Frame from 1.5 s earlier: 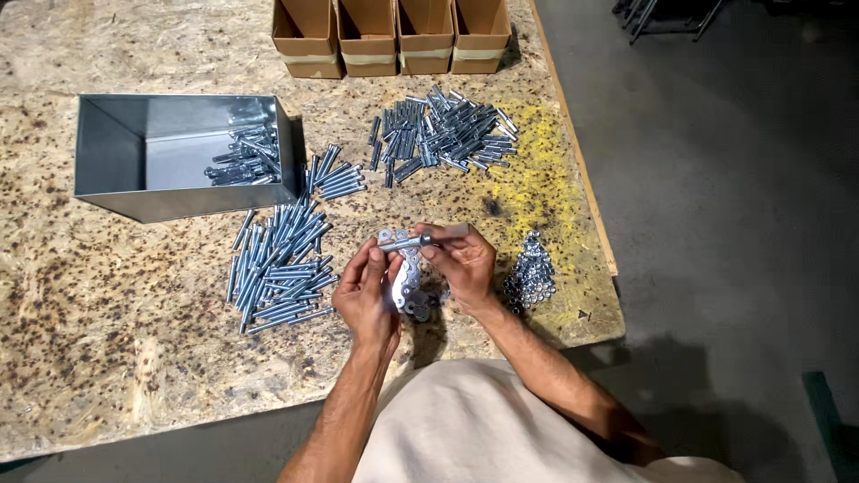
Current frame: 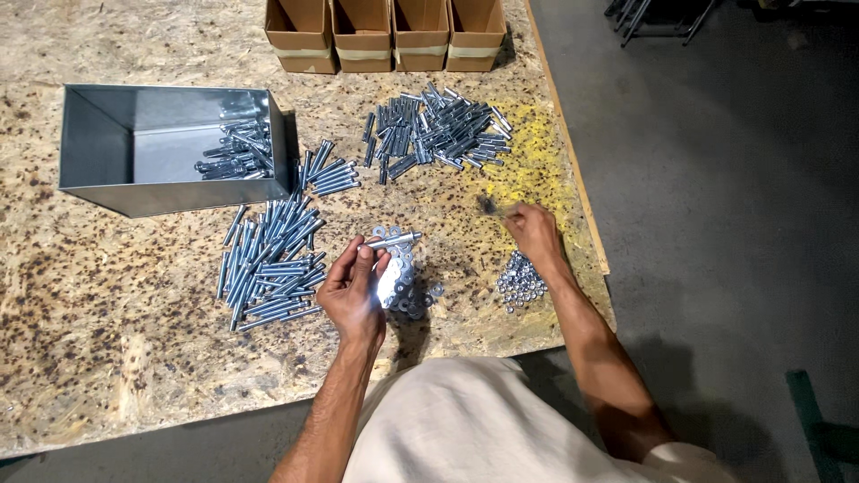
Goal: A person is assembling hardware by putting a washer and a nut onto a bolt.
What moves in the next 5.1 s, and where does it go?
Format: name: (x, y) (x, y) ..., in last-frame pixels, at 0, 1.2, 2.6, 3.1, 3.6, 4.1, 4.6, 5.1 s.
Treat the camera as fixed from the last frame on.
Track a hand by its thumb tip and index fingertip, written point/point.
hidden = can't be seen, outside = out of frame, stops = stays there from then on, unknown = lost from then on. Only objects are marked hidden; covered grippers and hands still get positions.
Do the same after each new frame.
steel bolt with sleeve: (392, 241) (409, 242) (318, 188) hidden hidden hidden hidden hidden
small steel washer: (412, 237) (437, 240) hidden hidden hidden hidden hidden hidden
steel bolt: hidden hidden hidden hidden hidden hidden (435, 260) (454, 260)
left hand: (364, 251)/(355, 239) (384, 252)/(372, 235) (297, 184)/(299, 179) (241, 159)/(254, 162) (331, 172)/(344, 163) (352, 191)/(353, 184) (429, 253)/(432, 243) (376, 188)/(372, 180)
right hand: (503, 226)/(506, 218) (449, 235)/(443, 246) (463, 235)/(463, 209) (485, 264)/(488, 237) (466, 279)/(457, 269) (475, 281)/(479, 250) (437, 277)/(436, 267) (458, 276)/(452, 270)

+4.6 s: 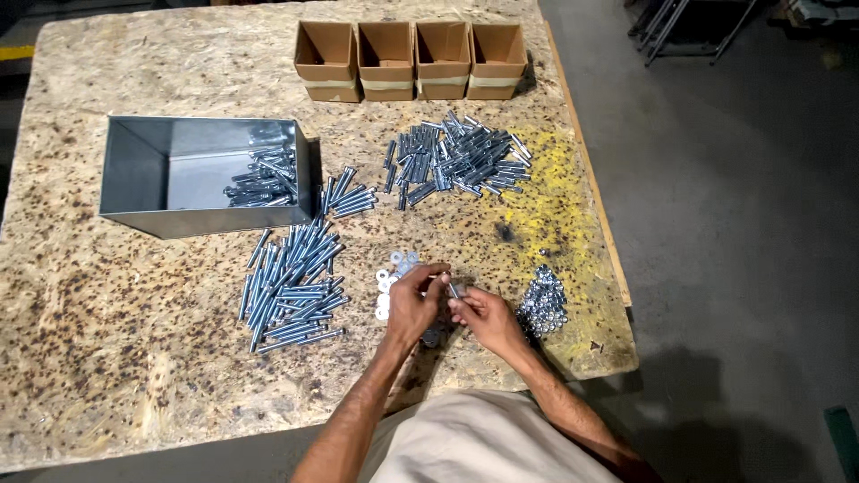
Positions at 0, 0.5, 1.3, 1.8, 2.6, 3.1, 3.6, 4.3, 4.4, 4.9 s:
steel bolt: (452, 287) (471, 287) (458, 290) (452, 285) (442, 274) (429, 267) (451, 270) (416, 266) (413, 269) (408, 271)
slotted metal sleeve: hidden hidden (437, 234) (467, 279) (483, 266) (481, 260) (462, 268) (422, 265) (419, 268) (414, 270)
left hand: (446, 280)/(449, 269) (396, 211)/(392, 203) (421, 245)/(426, 240) (451, 285)/(458, 277) (435, 286)/(434, 262) (413, 276)/(410, 256) (433, 270)/(438, 250) (400, 276)/(396, 260) (398, 278)/(393, 263) (391, 281)/(387, 267)
right hand: (454, 305)/(453, 293) (474, 304)/(469, 296) (468, 301)/(464, 294) (464, 296)/(472, 268) (499, 274)/(500, 256) (498, 264)/(498, 249) (469, 272)/(470, 257) (452, 290)/(450, 285) (437, 295)/(433, 291) (433, 279)/(433, 271)

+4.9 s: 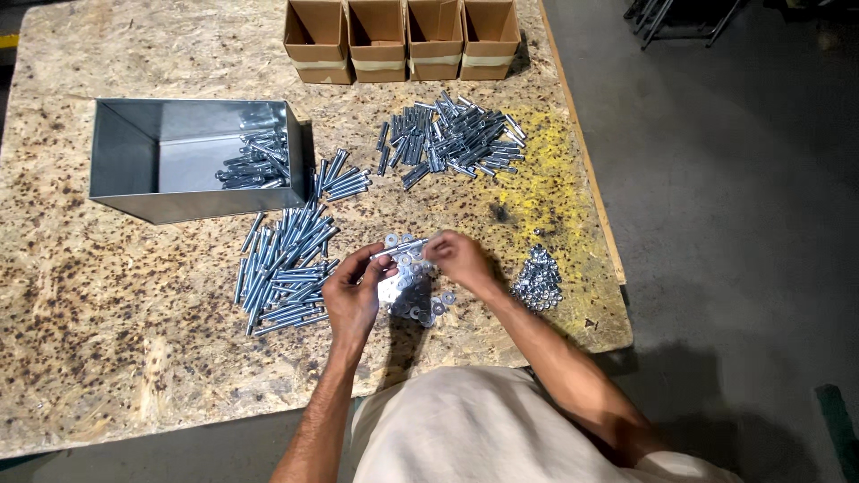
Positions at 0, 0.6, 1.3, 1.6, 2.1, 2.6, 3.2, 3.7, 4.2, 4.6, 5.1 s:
steel bolt: (400, 248) (412, 245) (409, 244) (410, 246) (409, 242) (417, 243) (424, 245) (423, 245) (422, 245) (423, 247) (427, 255)
slotted metal sleeve: (405, 247) (417, 244) (414, 243) (415, 245) (415, 241) (423, 242) (428, 244) (427, 245) (426, 245) (427, 245) (431, 255)
small steel washer: (429, 247) (439, 241) (436, 238) (437, 240) (437, 236) (445, 237) (448, 242) (447, 243) (445, 244) (447, 243) (449, 253)
small hex nut: (538, 232) (538, 232) (519, 221) (508, 215) (491, 205) (450, 237) (454, 241) (453, 242) (451, 242) (452, 243) (454, 253)
left hand: (383, 258)/(379, 245) (392, 254)/(391, 241) (393, 252)/(390, 239) (395, 253)/(392, 240) (393, 250)/(391, 235) (400, 251)/(397, 237) (402, 253)/(400, 240) (404, 253)/(402, 241) (402, 255)/(401, 242) (402, 256)/(400, 242) (407, 264)/(417, 258)
right hand: (425, 259)/(426, 250) (439, 249)/(443, 237) (504, 220)/(507, 212) (522, 232)/(525, 223) (490, 219)/(491, 199) (452, 247)/(452, 225) (452, 254)/(451, 229) (452, 240)/(450, 243) (453, 248)/(453, 245) (450, 246)/(449, 234) (460, 254)/(461, 251)

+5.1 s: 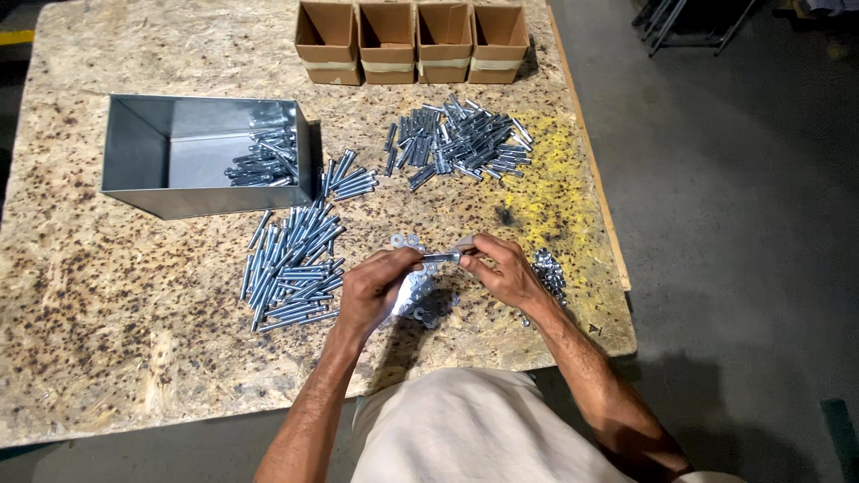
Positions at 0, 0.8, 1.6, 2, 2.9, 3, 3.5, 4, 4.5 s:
steel bolt: hidden hidden hidden hidden (403, 255) (412, 256) (432, 272) (411, 263) (418, 265)
left hand: (412, 266)/(422, 261) (253, 175)/(277, 152) (306, 224)/(311, 211) (333, 235)/(337, 229) (391, 246)/(381, 230) (399, 250)/(386, 235) (411, 276)/(418, 270) (391, 268)/(396, 263) (398, 271)/(401, 267)
right hand: (465, 257)/(466, 255) (475, 271)/(471, 250) (462, 276)/(459, 264) (447, 293)/(452, 295) (424, 295)/(422, 274) (429, 281)/(425, 268) (458, 261)/(453, 283) (452, 272)/(450, 271) (477, 240)/(478, 235)

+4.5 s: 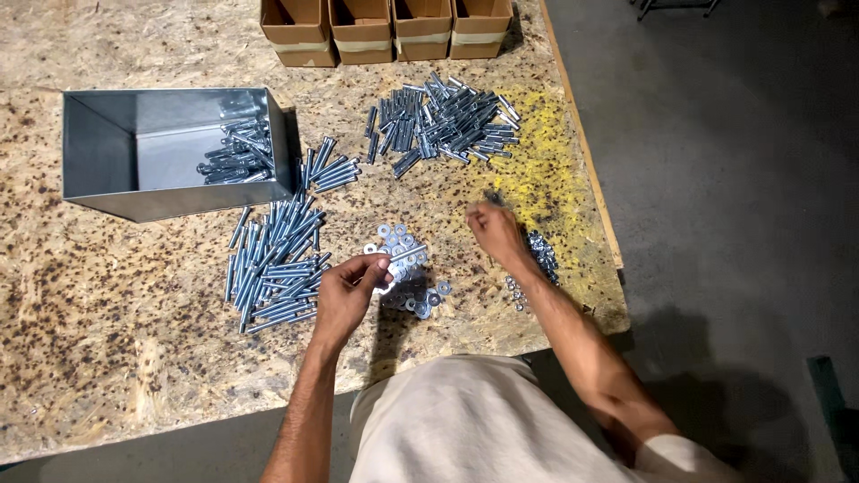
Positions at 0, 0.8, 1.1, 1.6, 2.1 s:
steel bolt: (405, 254) (397, 251) (408, 255) (407, 239) (422, 236)
slotted metal sleeve: hidden (460, 168) (463, 180) (456, 219) (441, 231)
left hand: (384, 261)/(388, 256) (378, 258)/(383, 254) (389, 262)/(394, 258) (387, 249)/(391, 241) (416, 245)/(412, 222)
right hand: (466, 222)/(467, 217) (466, 181)/(466, 171) (465, 188)/(470, 183) (457, 221)/(464, 202) (430, 239)/(442, 209)

